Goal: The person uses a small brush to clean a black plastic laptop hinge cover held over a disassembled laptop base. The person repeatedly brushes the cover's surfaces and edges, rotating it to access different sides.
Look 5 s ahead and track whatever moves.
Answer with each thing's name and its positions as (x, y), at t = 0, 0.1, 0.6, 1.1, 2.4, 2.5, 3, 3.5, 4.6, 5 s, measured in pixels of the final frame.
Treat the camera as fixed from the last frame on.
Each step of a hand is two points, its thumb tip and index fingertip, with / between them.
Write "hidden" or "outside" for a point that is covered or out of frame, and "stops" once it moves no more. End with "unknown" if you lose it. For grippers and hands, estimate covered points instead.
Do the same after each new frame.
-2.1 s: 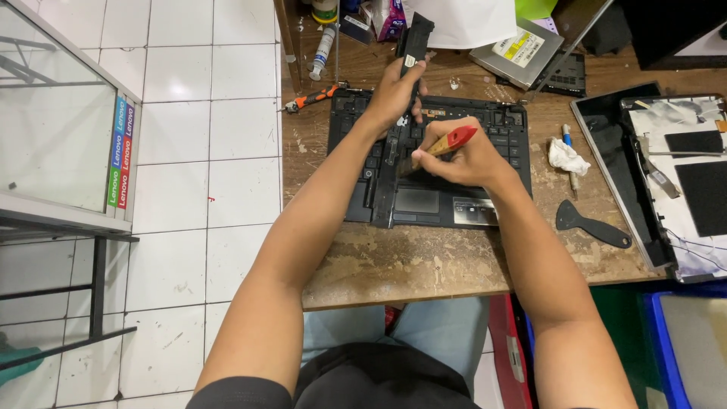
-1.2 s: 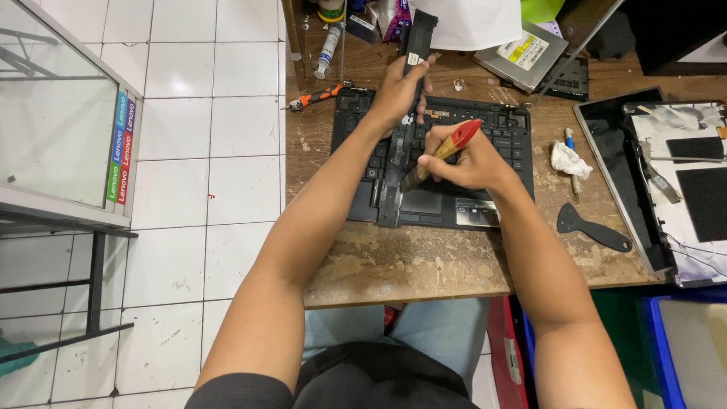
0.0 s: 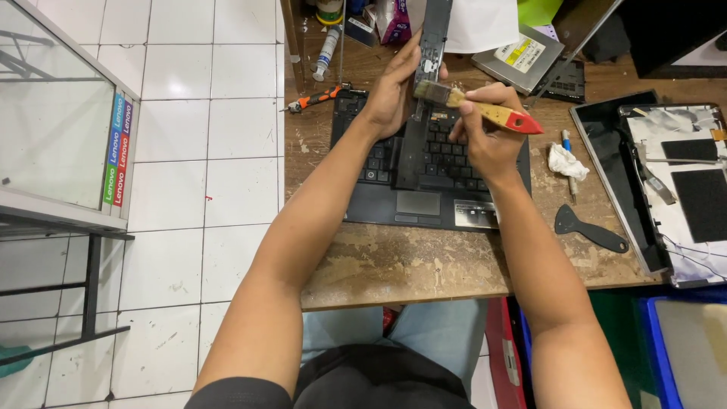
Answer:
black plastic laptop hinge cover: (426, 82) (425, 80) (424, 73) (423, 59) stops
small wooden brush with red tip: (478, 108) (485, 105) (485, 108) (477, 106) (454, 130) (452, 137) (454, 135) (448, 140) (451, 133) (446, 137)
right hand: (467, 102)/(471, 98) (476, 100)/(479, 97) (475, 101)/(478, 100) (462, 101)/(468, 90) (435, 120)/(434, 123) (430, 130)/(432, 136) (433, 128)/(433, 136) (423, 136)/(426, 144) (429, 132)/(431, 140) (423, 135)/(425, 140)

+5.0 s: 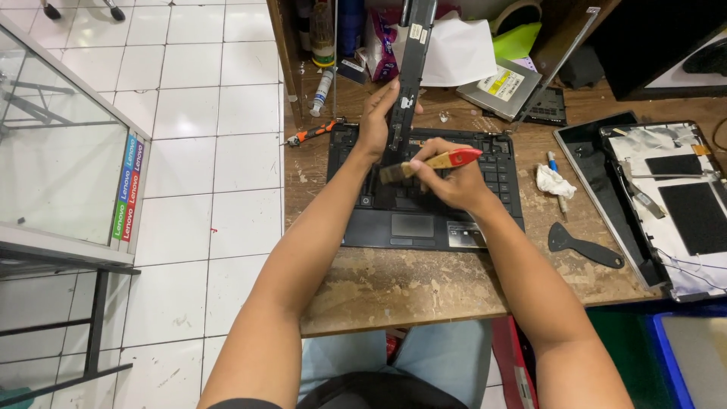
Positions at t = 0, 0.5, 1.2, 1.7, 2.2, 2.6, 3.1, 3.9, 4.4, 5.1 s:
black plastic laptop hinge cover: (406, 95) (406, 96) (406, 95) (406, 95) (406, 96) (405, 96) (407, 96) (407, 96) (410, 101) (418, 108)
small wooden brush with red tip: (432, 164) (433, 163) (429, 175) (431, 172) (440, 159) (440, 172) (445, 163) (448, 159) (447, 152) (459, 147)
left hand: (397, 83)/(412, 72) (397, 84)/(413, 73) (398, 81)/(416, 93) (399, 81)/(417, 98) (398, 81)/(417, 92) (398, 82)/(415, 95) (399, 81)/(417, 91) (399, 81)/(418, 89) (405, 84)/(422, 98) (418, 91)/(427, 83)
right hand: (410, 163)/(413, 167) (410, 162)/(412, 168) (405, 175)/(419, 185) (408, 172)/(419, 182) (419, 153)/(432, 166) (412, 163)/(425, 175) (420, 149)/(432, 161) (424, 143)/(437, 159) (429, 136)/(436, 151) (446, 125)/(445, 143)

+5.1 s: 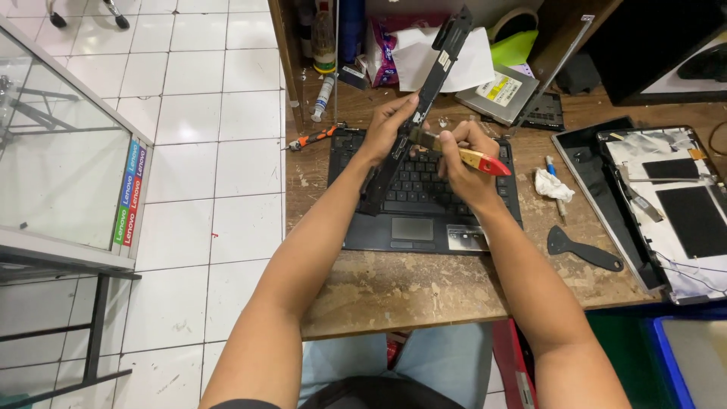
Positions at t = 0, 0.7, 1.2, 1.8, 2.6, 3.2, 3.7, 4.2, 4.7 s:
black plastic laptop hinge cover: (418, 114) (416, 113) (412, 113) (409, 120) (402, 123) (390, 123) (401, 129) (407, 129) (388, 124)
small wooden brush with red tip: (459, 152) (461, 155) (447, 163) (441, 163) (439, 159) (442, 154) (439, 155) (445, 157) (455, 158)
left hand: (418, 97)/(427, 90) (415, 98)/(425, 89) (412, 96)/(421, 88) (416, 105)/(425, 102) (411, 104)/(418, 109) (393, 105)/(398, 103) (414, 102)/(416, 117) (416, 99)/(419, 122) (400, 106)/(401, 100)
right hand: (445, 130)/(445, 148) (441, 134)/(441, 154) (424, 144)/(432, 162) (417, 150)/(426, 157) (415, 149)/(425, 161) (419, 150)/(429, 159) (424, 146)/(436, 158) (428, 146)/(439, 159) (433, 144)/(440, 159)

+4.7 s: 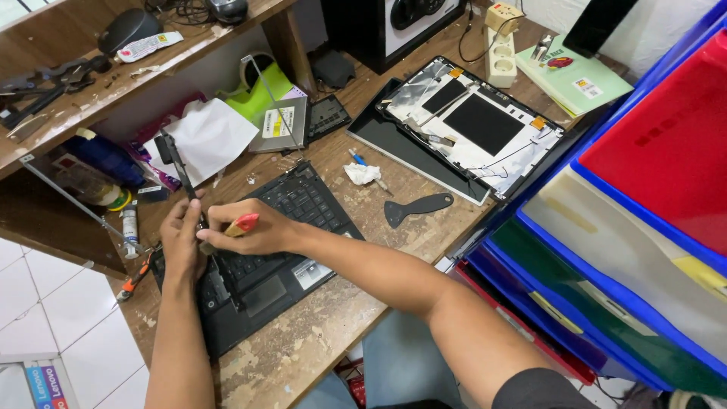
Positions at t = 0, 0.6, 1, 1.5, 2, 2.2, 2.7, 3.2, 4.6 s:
small wooden brush with red tip: (232, 229) (227, 235) (218, 233) (236, 221) (240, 235) (243, 225) (244, 226) (245, 222) (238, 247)
left hand: (195, 199)/(197, 191) (199, 199)/(202, 192) (192, 195)/(199, 191) (190, 192)/(210, 188) (182, 193)/(204, 184) (180, 193)/(203, 185) (169, 196)/(203, 186) (160, 199)/(201, 185) (168, 200)/(201, 187)
right hand: (198, 235)/(219, 238) (201, 231)/(219, 234) (187, 244)/(203, 240) (202, 230)/(216, 228) (211, 247)/(228, 246) (213, 229)/(225, 229) (213, 231)/(233, 233) (214, 225)/(235, 229) (214, 268)/(240, 263)

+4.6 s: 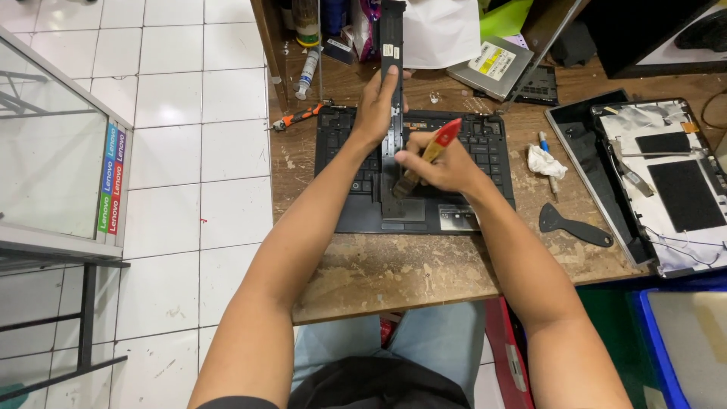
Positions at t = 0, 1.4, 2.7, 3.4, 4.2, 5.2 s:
small wooden brush with red tip: (429, 155) (427, 169) (419, 160) (405, 174) (415, 152) (398, 168)
left hand: (392, 68)/(412, 75) (394, 70)/(411, 80) (395, 72)/(412, 76) (388, 81)/(405, 75) (386, 83)/(400, 80) (383, 82)/(397, 78)
right hand: (397, 158)/(417, 169) (390, 165)/(423, 177) (383, 173)/(402, 174) (384, 207)/(380, 188) (383, 170)/(389, 162) (372, 179)/(381, 170)

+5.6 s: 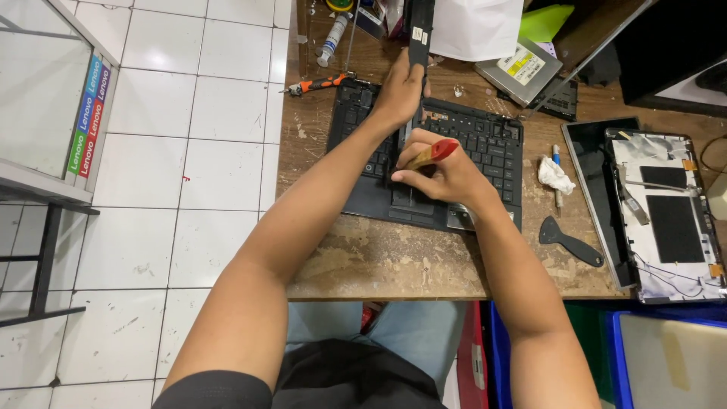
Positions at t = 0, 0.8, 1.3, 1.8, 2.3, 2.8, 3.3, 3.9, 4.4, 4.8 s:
small wooden brush with red tip: (424, 159) (419, 164) (420, 158) (421, 159) (420, 160) (422, 154) (440, 142) (447, 128) (442, 138) (446, 140)
left hand: (417, 62)/(430, 62) (417, 63)/(430, 62) (416, 61)/(429, 62) (417, 65)/(432, 62) (419, 62)/(432, 63) (416, 62)/(432, 62) (420, 60)/(432, 63) (427, 55)/(436, 65) (425, 47)/(441, 68) (423, 46)/(441, 68)
right hand: (392, 177)/(401, 169) (389, 186)/(396, 177) (387, 176)/(398, 167) (390, 177)/(398, 168) (388, 185)/(390, 177) (389, 169)/(396, 159) (401, 150)/(409, 139) (413, 133)/(423, 124) (408, 150)/(414, 153) (408, 149)/(413, 141)

